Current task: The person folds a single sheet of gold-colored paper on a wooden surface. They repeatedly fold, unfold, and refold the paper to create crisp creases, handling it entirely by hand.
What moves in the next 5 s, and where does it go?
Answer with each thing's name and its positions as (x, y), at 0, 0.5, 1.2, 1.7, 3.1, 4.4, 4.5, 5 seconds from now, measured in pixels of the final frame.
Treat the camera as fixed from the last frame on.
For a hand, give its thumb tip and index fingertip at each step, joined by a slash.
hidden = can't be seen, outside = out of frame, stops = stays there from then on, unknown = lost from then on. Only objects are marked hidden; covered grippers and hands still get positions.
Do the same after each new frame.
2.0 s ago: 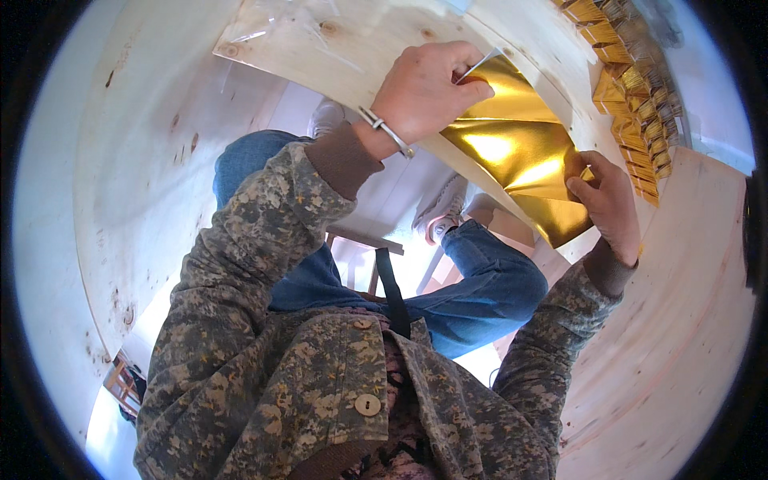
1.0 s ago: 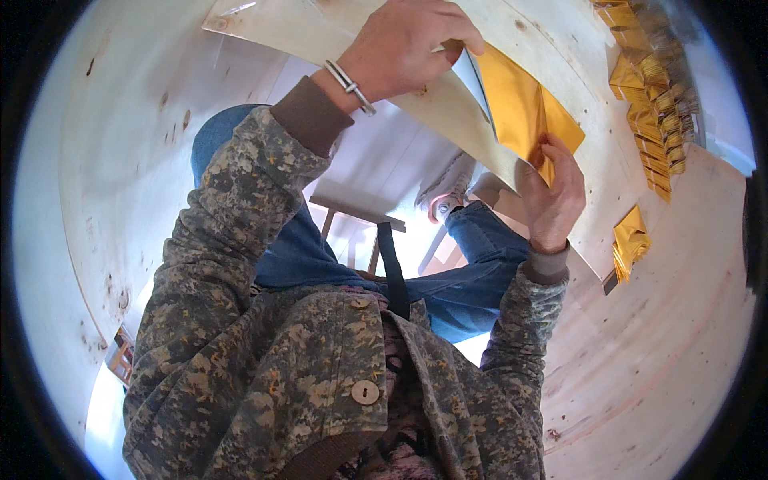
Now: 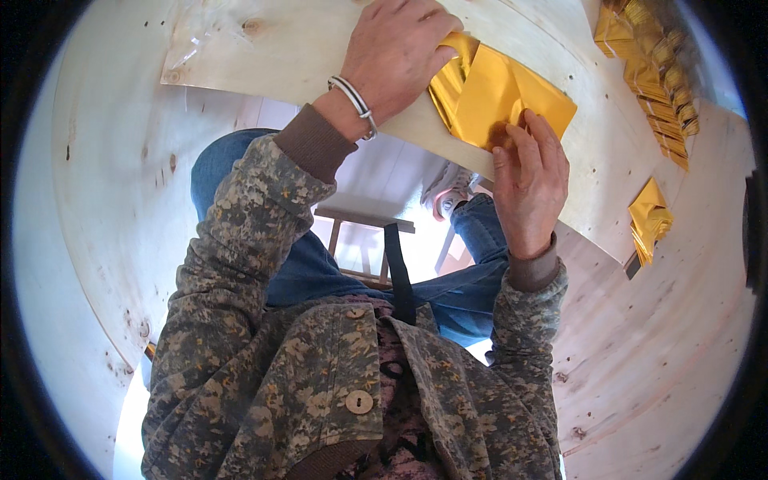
gold foil paper sheet: (496, 94) (498, 92) (496, 92) (491, 87) (478, 97) (469, 80) stops
right hand: (502, 147)/(511, 127) (502, 148)/(512, 127) (502, 148)/(513, 127) (492, 155)/(518, 124) (448, 108)/(491, 57) (426, 121)/(471, 68) stops

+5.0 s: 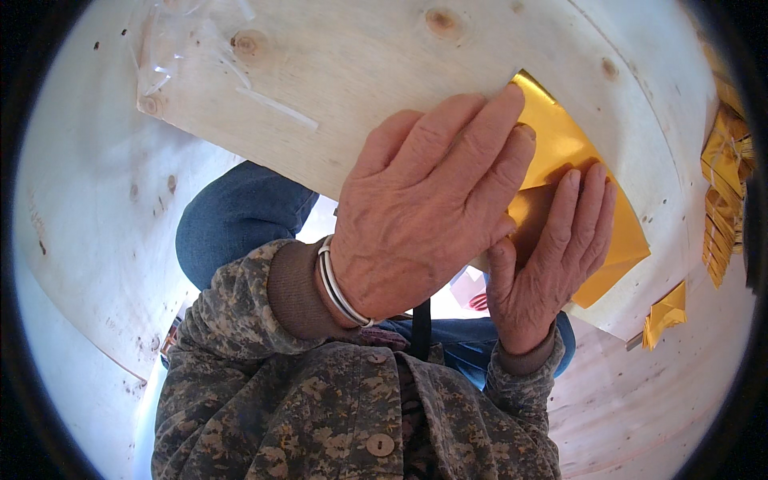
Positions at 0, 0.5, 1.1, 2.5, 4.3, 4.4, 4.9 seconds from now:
left hand: (488, 220)/(516, 134) (505, 188)/(516, 92) (480, 149)/(510, 67) (485, 163)/(511, 99) (465, 160)/(515, 100) stops
right hand: (490, 227)/(568, 167) (490, 230)/(569, 167) (491, 232)/(546, 165) (492, 233)/(552, 168) (492, 230)/(547, 170) (492, 230)/(547, 171) unknown

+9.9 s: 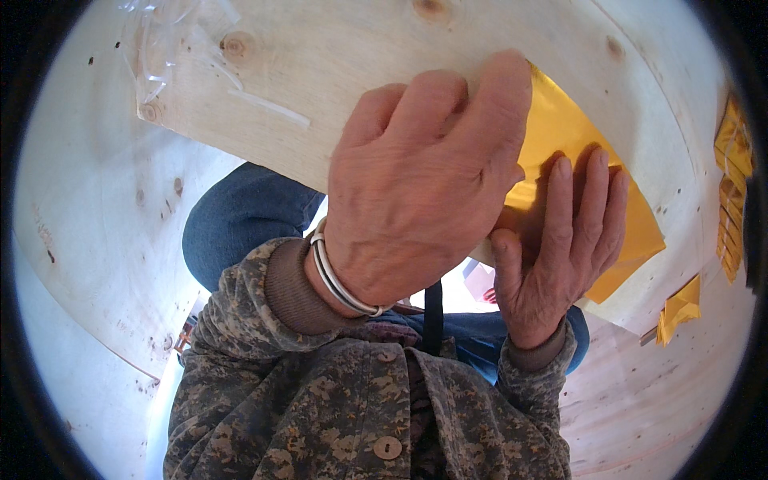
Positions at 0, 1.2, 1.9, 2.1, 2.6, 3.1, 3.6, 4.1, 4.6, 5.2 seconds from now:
gold foil paper sheet: (562, 178) (578, 209) (584, 195) (578, 184) (583, 170) (574, 174) (581, 182) (583, 181) (580, 172) (578, 174)
left hand: (486, 162)/(506, 93) (491, 115)/(516, 75) (506, 105)/(517, 49) (499, 108)/(514, 46) (490, 73)/(506, 34) (489, 58)/(514, 31) (487, 74)/(524, 38) (491, 78)/(528, 44) (481, 61)/(528, 35) (503, 77)/(520, 34)
right hand: (494, 227)/(555, 157) (483, 185)/(536, 128) (457, 208)/(541, 158) (477, 185)/(560, 134) (516, 153)/(554, 86) (447, 178)/(487, 107) (425, 202)/(450, 131) (422, 167)/(516, 101) (427, 170)/(507, 96) (399, 191)/(468, 135)

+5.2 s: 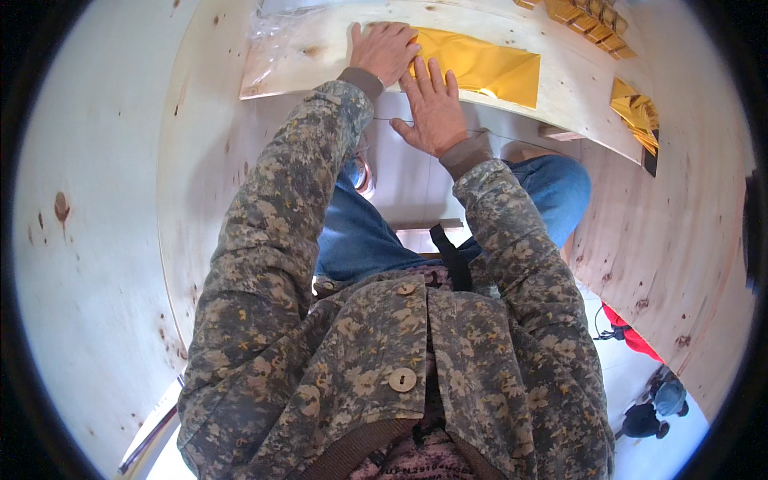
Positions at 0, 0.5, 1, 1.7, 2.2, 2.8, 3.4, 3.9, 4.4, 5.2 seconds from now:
right hand: (394, 119)/(407, 67) (378, 71)/(412, 35) (406, 76)/(454, 55) (449, 90)/(496, 77) (468, 102)/(513, 89) (486, 125)/(519, 97) (394, 97)/(421, 55) (482, 100)/(522, 83) (511, 93)/(522, 90) (472, 56)/(476, 43)

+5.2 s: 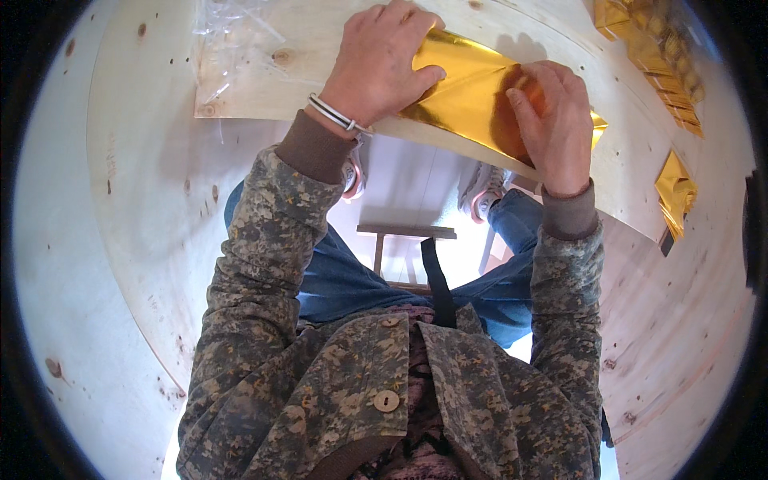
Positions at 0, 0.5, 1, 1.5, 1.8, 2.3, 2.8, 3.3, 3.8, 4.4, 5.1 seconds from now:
gold foil paper sheet: (494, 98) (500, 101) (504, 102) (501, 101) (500, 101) (501, 102) (505, 109) (502, 107) (505, 109) outside (421, 7)
left hand: (435, 65)/(439, 26) (430, 52)/(434, 21) (434, 51)/(434, 23) (439, 52)/(432, 29) (436, 53)/(433, 27) (451, 120)/(475, 64) (413, 154)/(459, 99) (414, 152)/(458, 97) (443, 158)/(489, 111) (431, 42)/(440, 26) (420, 46)/(434, 34)
right hand: (519, 94)/(529, 75) (516, 92)/(527, 71) (514, 88)/(525, 64) (516, 91)/(528, 66) (516, 91)/(527, 66) (517, 89)/(530, 64) (488, 135)/(509, 107) (480, 155)/(505, 118) (514, 142)/(535, 116) (672, 160)/(659, 122) (550, 118)/(523, 80)

